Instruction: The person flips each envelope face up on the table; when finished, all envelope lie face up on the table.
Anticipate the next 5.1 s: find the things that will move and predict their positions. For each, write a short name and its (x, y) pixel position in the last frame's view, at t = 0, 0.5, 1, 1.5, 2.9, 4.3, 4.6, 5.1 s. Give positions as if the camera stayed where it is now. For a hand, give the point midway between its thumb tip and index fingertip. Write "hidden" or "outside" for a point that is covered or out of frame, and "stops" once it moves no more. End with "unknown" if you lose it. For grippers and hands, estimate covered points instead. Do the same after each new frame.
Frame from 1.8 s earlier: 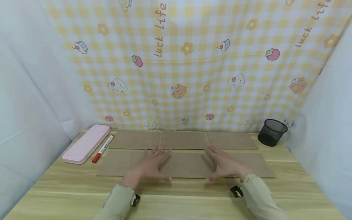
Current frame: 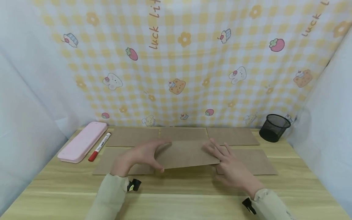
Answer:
brown paper envelope: (187, 155) (191, 158) (192, 151) (190, 146) (185, 160) stops
left hand: (165, 156) (161, 165) (151, 162) (157, 154) (163, 164) (171, 137) stops
right hand: (216, 177) (215, 159) (216, 151) (213, 154) (205, 158) (192, 136) (192, 137) (193, 134)

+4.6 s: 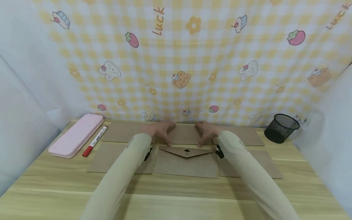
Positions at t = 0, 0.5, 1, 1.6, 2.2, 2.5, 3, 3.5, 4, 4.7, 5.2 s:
brown paper envelope: (185, 134) (187, 132) (192, 151) (183, 142) (185, 153) (188, 151) (187, 146) (188, 142) (188, 144) (188, 132) (188, 137)
left hand: (172, 135) (173, 134) (176, 145) (160, 142) (162, 154) (157, 146) (144, 158) (152, 151) (155, 144) (164, 136) (163, 140)
right hand: (194, 135) (196, 132) (206, 152) (213, 167) (208, 161) (210, 157) (215, 153) (213, 151) (208, 148) (204, 133) (204, 140)

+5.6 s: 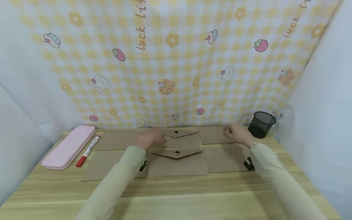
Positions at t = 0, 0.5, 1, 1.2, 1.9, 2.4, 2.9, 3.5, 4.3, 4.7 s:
brown paper envelope: (220, 135) (220, 135) (222, 133) (222, 133) (225, 130) (224, 126) (223, 129) (223, 133) stops
left hand: (161, 143) (197, 137) (206, 138) (206, 139) (200, 123) (203, 128) (204, 128) (205, 130) (216, 166) (218, 163)
right hand: (221, 133) (233, 137) (235, 138) (235, 138) (246, 134) (244, 129) (238, 127) (239, 133) (248, 164) (249, 163)

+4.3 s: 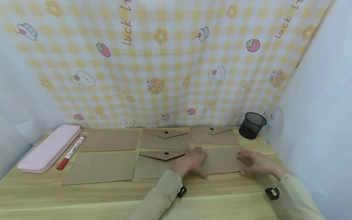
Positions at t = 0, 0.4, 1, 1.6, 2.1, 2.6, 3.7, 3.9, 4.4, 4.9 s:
brown paper envelope: (223, 160) (223, 163) (217, 160) (208, 147) (207, 151) (200, 154) (203, 155) (208, 156) (218, 160) (225, 163)
left hand: (206, 168) (207, 165) (205, 160) (185, 147) (176, 156) (146, 156) (176, 159) (180, 155) (195, 160) (200, 168)
right hand: (238, 166) (239, 165) (226, 161) (231, 174) (234, 162) (231, 162) unknown

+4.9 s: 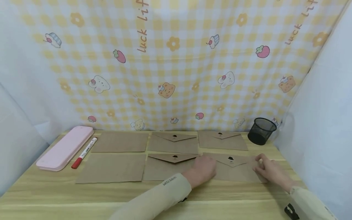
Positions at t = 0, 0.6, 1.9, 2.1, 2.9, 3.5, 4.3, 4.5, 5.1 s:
brown paper envelope: (112, 168) (112, 168) (108, 168) (109, 168) (119, 167) (127, 167) (129, 165) (131, 164) (132, 165)
left hand: (209, 172) (173, 163) (96, 169) (96, 169) (96, 170) (105, 169) (93, 180) (102, 170) (105, 167)
right hand: (254, 166) (248, 155) (123, 171) (122, 170) (156, 185) (153, 162) (160, 163) (166, 164) (167, 164)

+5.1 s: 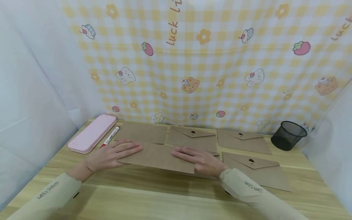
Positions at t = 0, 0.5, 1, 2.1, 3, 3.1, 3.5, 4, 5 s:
brown paper envelope: (156, 157) (148, 139) (131, 159) (130, 163) stops
brown paper envelope: (141, 133) (141, 133) (141, 133) (143, 132) (154, 134) (162, 140) (183, 152) (185, 152) (183, 150)
left hand: (129, 156) (118, 151) unknown
right hand: (188, 160) (171, 147) (148, 161) (153, 134) (165, 139) (175, 149) (204, 175) (199, 152) (200, 155)

